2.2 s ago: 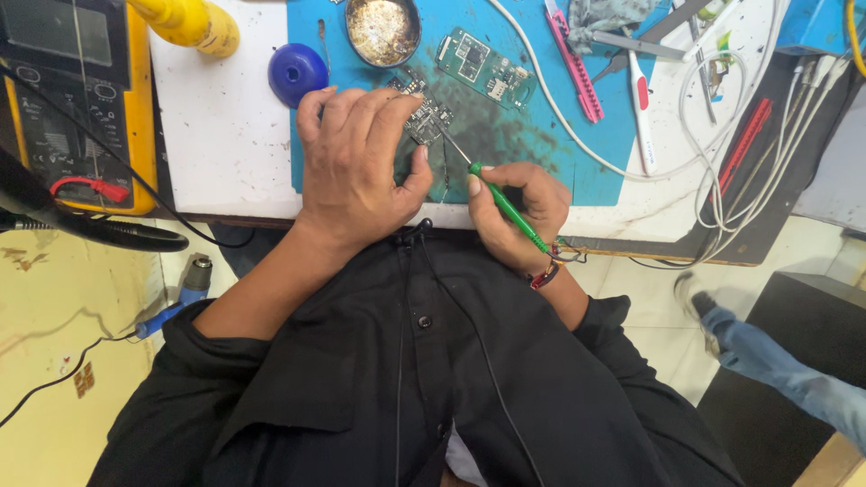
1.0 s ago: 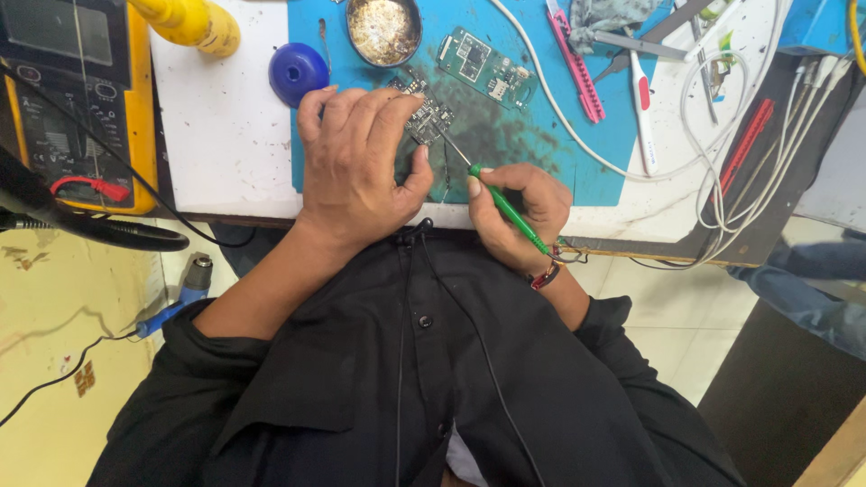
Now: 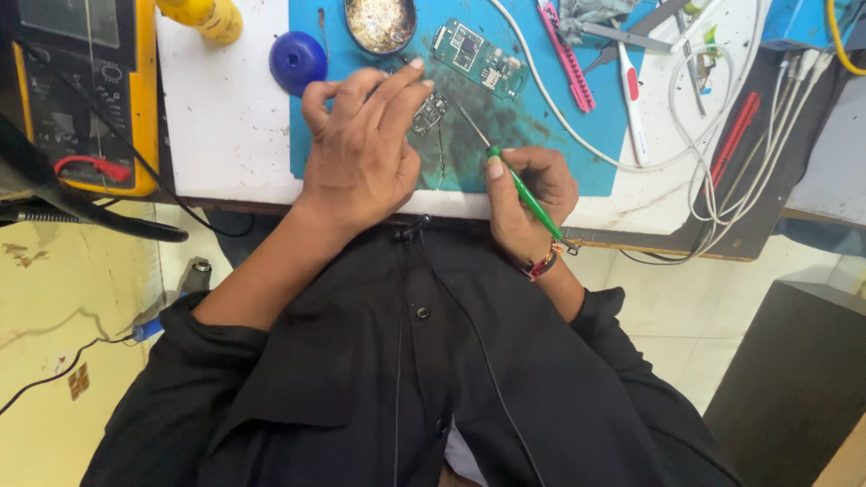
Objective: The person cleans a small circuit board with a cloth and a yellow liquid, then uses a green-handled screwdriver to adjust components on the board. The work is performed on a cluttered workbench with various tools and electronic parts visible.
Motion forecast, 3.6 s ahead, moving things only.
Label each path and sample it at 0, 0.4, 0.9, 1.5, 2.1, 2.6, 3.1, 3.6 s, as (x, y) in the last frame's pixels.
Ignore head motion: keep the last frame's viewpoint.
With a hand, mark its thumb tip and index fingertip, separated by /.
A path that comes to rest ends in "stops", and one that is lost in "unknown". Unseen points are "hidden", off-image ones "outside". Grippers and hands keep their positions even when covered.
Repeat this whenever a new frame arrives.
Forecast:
green-handled screwdriver: (509, 170) (510, 176) (493, 170) (479, 159) (481, 160) (479, 161) (480, 162) (481, 169)
left hand: (403, 141)/(422, 91) (416, 136)/(418, 86) (416, 147)/(400, 92) (410, 135)/(396, 90) (411, 136)/(396, 91) (408, 140)/(395, 98) (396, 303)/(417, 230) (382, 305)/(393, 299)
right hand: (497, 161)/(508, 158) (498, 164)/(508, 158) (478, 158)/(491, 150) (465, 149)/(476, 145) (466, 148)/(478, 144) (465, 150)/(475, 146) (466, 153)/(475, 149) (466, 158)/(474, 152)

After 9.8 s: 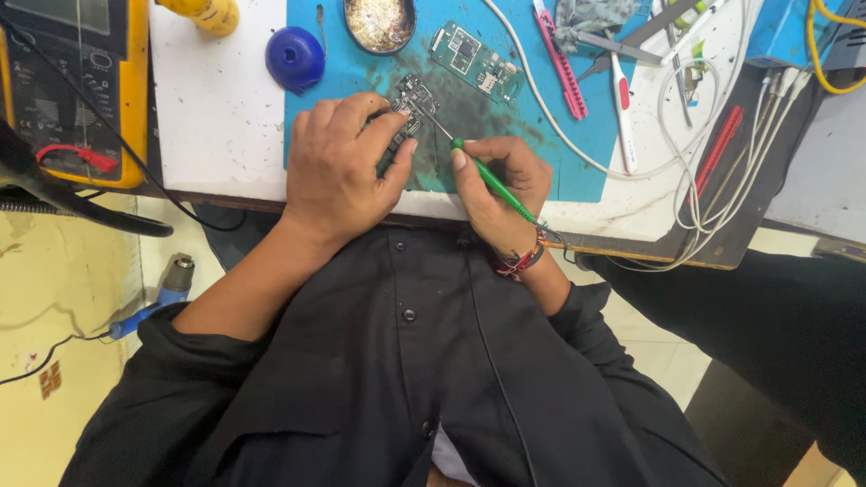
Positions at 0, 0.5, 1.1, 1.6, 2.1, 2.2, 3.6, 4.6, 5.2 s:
green-handled screwdriver: (476, 162) (477, 159) (475, 160) (477, 162) (527, 184) (525, 199) (502, 183) (495, 178) (492, 177)
small dark circuit board: (407, 111) (408, 109) (406, 108) (405, 114) (415, 126) (420, 130) (416, 106) stops
left hand: (408, 147)/(403, 118) (408, 145)/(403, 118) (410, 145)/(402, 116) (407, 149)/(401, 120) (407, 162)/(415, 119) (392, 156)/(423, 119) (425, 145)/(398, 77) stops
right hand: (463, 152)/(472, 148) (462, 151)/(471, 147) (462, 150)/(471, 145) (463, 152)/(471, 148) (508, 169)/(516, 165) (507, 186)/(515, 182) (485, 167)/(496, 164) (477, 165)/(488, 163) (474, 165)/(486, 162)

